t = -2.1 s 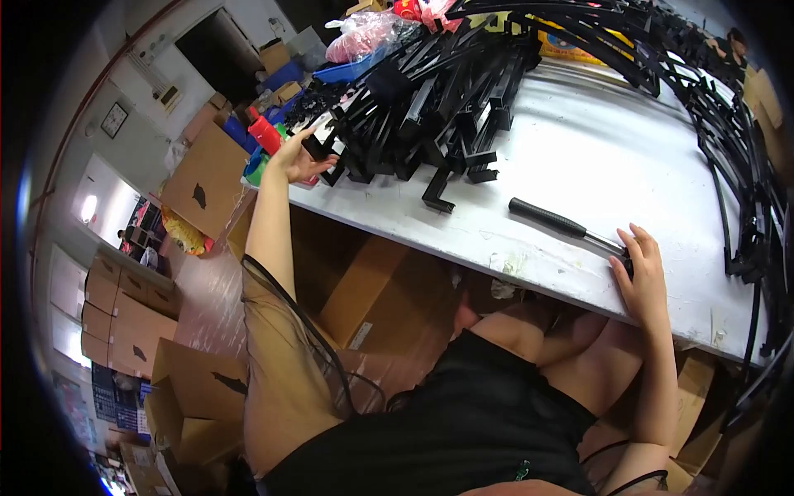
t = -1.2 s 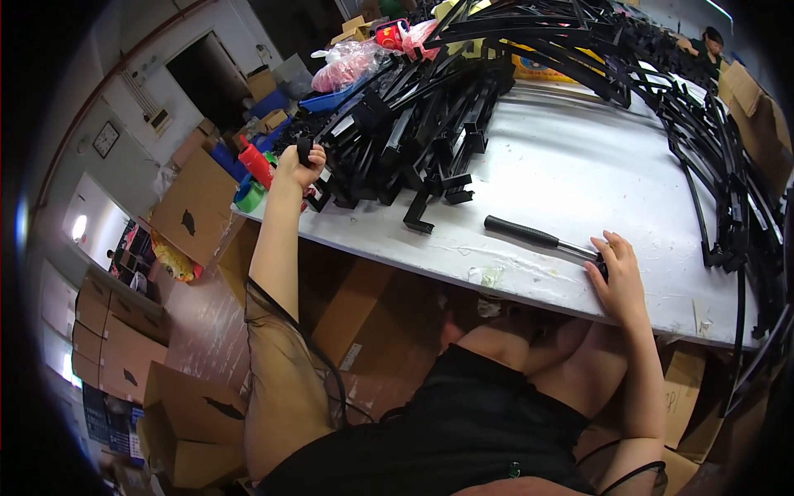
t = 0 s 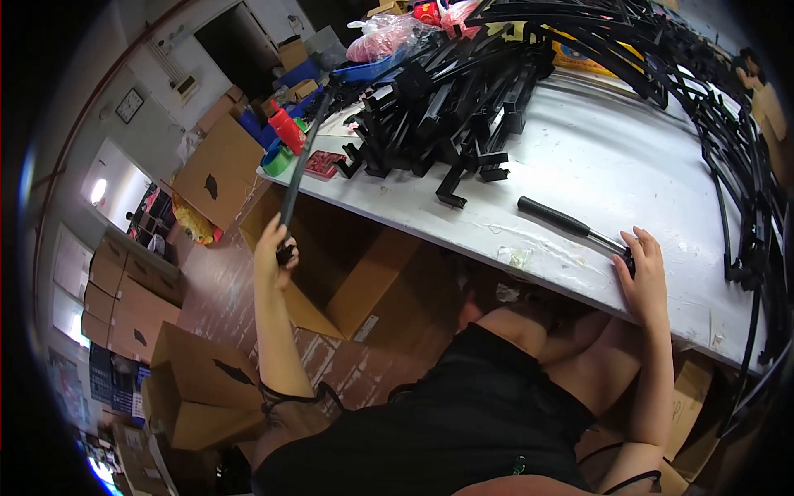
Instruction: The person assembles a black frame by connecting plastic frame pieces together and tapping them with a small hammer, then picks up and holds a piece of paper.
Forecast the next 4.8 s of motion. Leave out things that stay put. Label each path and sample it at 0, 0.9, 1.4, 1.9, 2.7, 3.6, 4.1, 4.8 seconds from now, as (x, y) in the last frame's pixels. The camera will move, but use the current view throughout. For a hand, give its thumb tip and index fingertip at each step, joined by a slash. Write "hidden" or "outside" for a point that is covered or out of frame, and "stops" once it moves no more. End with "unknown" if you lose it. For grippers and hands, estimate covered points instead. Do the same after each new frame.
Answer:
small hammer with black grip: (581, 231) (581, 231) (581, 231) (581, 231) (581, 231) (581, 231) (577, 231) (519, 187)
black frame bar with corner ends: (306, 151) (325, 142) (329, 138) (332, 125) (330, 107) (346, 76) (568, 123) (519, 72)
left hand: (279, 227)/(280, 213) (327, 189)/(329, 187) (336, 186)/(336, 188) (328, 161)/(330, 162) (335, 148)/(338, 150) (375, 193)/(379, 158) (492, 243)/(503, 228) (467, 226)/(472, 201)

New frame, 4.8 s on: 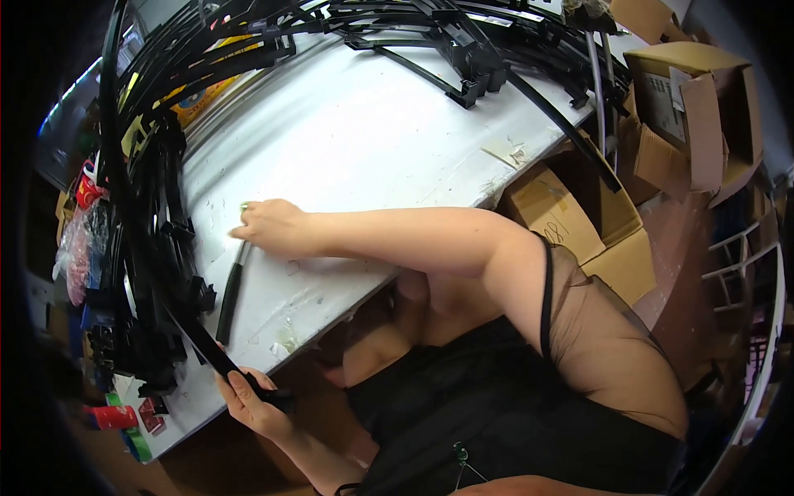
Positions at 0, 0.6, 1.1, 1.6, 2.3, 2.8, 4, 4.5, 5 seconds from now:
small hammer with black grip: (236, 270) (206, 266) stops
black frame bar with corner ends: (124, 211) (244, 202) (257, 210) (243, 196) (246, 199) (247, 245) (238, 268) stops
straight black frame bar: (552, 114) (537, 95) (574, 111) (481, 196) (426, 280) (389, 300) (390, 310) (386, 295) (379, 292)
left hand: (230, 374)/(213, 348) (260, 329)/(260, 309) (270, 314)/(272, 299) (265, 316)/(265, 304) (268, 314)/(279, 308) (261, 307)/(278, 304) (256, 312)/(276, 319) (259, 313)/(264, 298) (256, 314)/(260, 300)
right hand: (256, 244)/(247, 239) (530, 96)/(531, 83) (580, 123)/(585, 108) (506, 210)/(490, 181) (438, 287)/(417, 266) (418, 294)/(387, 279) (412, 310)/(398, 292) (408, 296)/(392, 280) (401, 292)/(388, 274)

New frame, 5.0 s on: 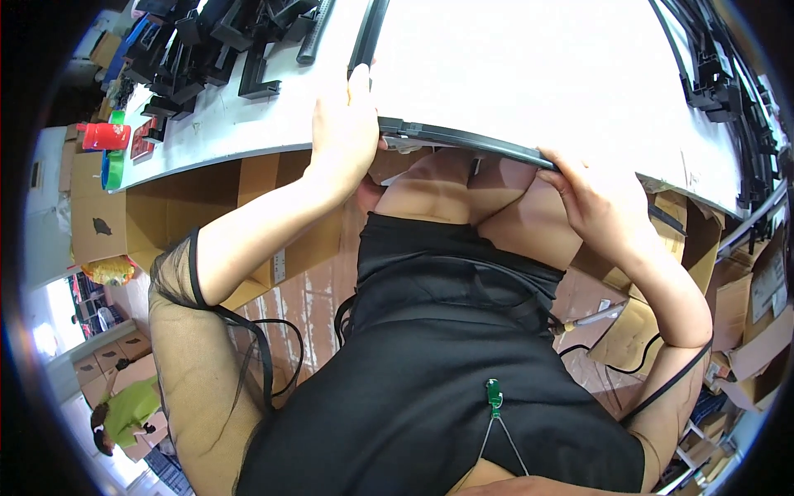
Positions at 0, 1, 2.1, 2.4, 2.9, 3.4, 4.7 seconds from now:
black frame bar with corner ends: (376, 17) outside hidden outside outside outside (129, 7)
straight black frame bar: (542, 160) (586, 148) (605, 158) (574, 140) (546, 129) (582, 148) (589, 148)
black frame bar with corner ends: hidden hidden (719, 34) hidden (732, 72) (733, 88) (751, 144)
left hand: (363, 73)/(376, 64) (373, 68)/(386, 48) (271, 146)/(266, 98) (252, 150)/(246, 108) (255, 135)/(250, 98) (248, 132)/(241, 96) (204, 142)/(197, 103)
right hand: (546, 178)/(548, 151) (576, 157)/(587, 120) (724, 81)/(715, 88) (741, 86)/(727, 86) (719, 128)/(706, 125) (720, 131)/(702, 123) (745, 154)/(726, 133)

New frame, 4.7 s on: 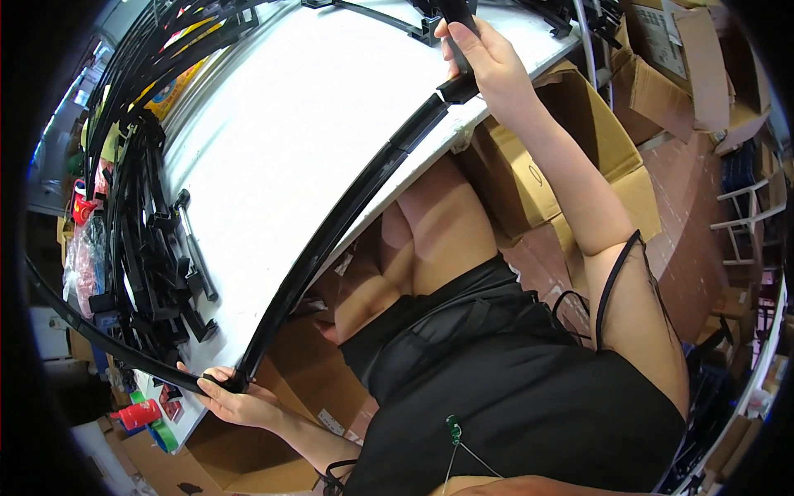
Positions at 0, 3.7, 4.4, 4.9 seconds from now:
small hammer with black grip: (193, 248) (193, 253) (212, 239) (194, 251)
black frame bar with corner ends: (99, 337) hidden (366, 170) (310, 244)
straight black frame bar: (337, 221) hidden (62, 237) (58, 338)
left hand: (198, 383)/(179, 365) (217, 283)/(212, 287) (234, 260)/(221, 268) (202, 286)/(208, 292)

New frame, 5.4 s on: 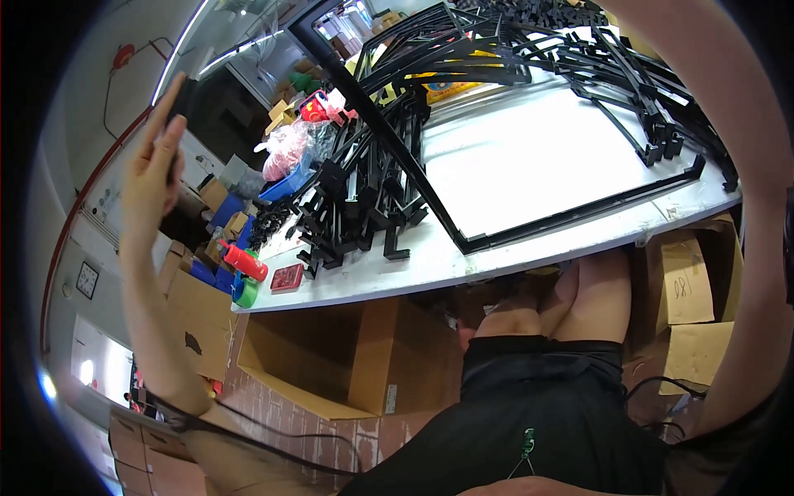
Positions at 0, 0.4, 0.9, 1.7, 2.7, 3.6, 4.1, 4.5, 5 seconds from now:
small hammer with black grip: (189, 84) (126, 53) (184, 78) (229, 83) (154, 91) (387, 250) (400, 240) stops
black frame bar with corner ends: (598, 206) (592, 207) (591, 207) (595, 206) (582, 208) (578, 207) (469, 187) (374, 177) (420, 210)
straight black frame bar: (378, 126) (380, 126) (382, 126) (384, 129) (381, 136) (354, 145) (408, 123) (450, 108) (500, 95)
black frame bar with corner ends: (325, 6) (326, 12) (327, 18) (345, 12) (332, 17) (313, 12) (454, 54) (561, 119) (639, 194)
left hand: (179, 118)/(176, 88) (133, 103)/(138, 81) (153, 114)/(161, 94) (164, 121)/(163, 96) (163, 122)/(159, 93) (380, 264)/(380, 247) (450, 261)/(431, 233) (435, 256)/(429, 233) (415, 306)/(412, 288)
right hand: outside outside outside (371, 2)/outside outside outside unknown

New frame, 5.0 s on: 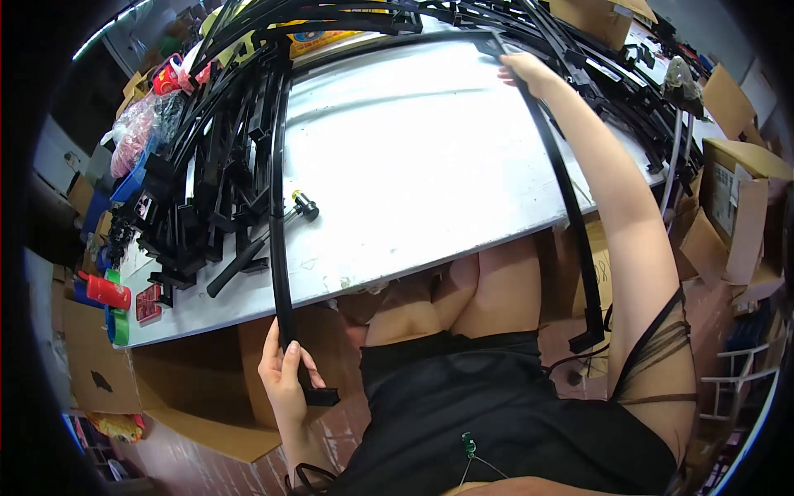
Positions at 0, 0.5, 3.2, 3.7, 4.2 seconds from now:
black frame bar with corner ends: (277, 205) (308, 168) (320, 171) stops
black frame bar with corner ends: (561, 174) (535, 115) stops
left hand: (293, 341)/(282, 313) (322, 243)/(313, 227) (323, 243)/(316, 232) (324, 240)/(319, 230) (322, 240)/(323, 235)
right hand: (500, 56)/(499, 64) (511, 61)/(512, 34) unknown

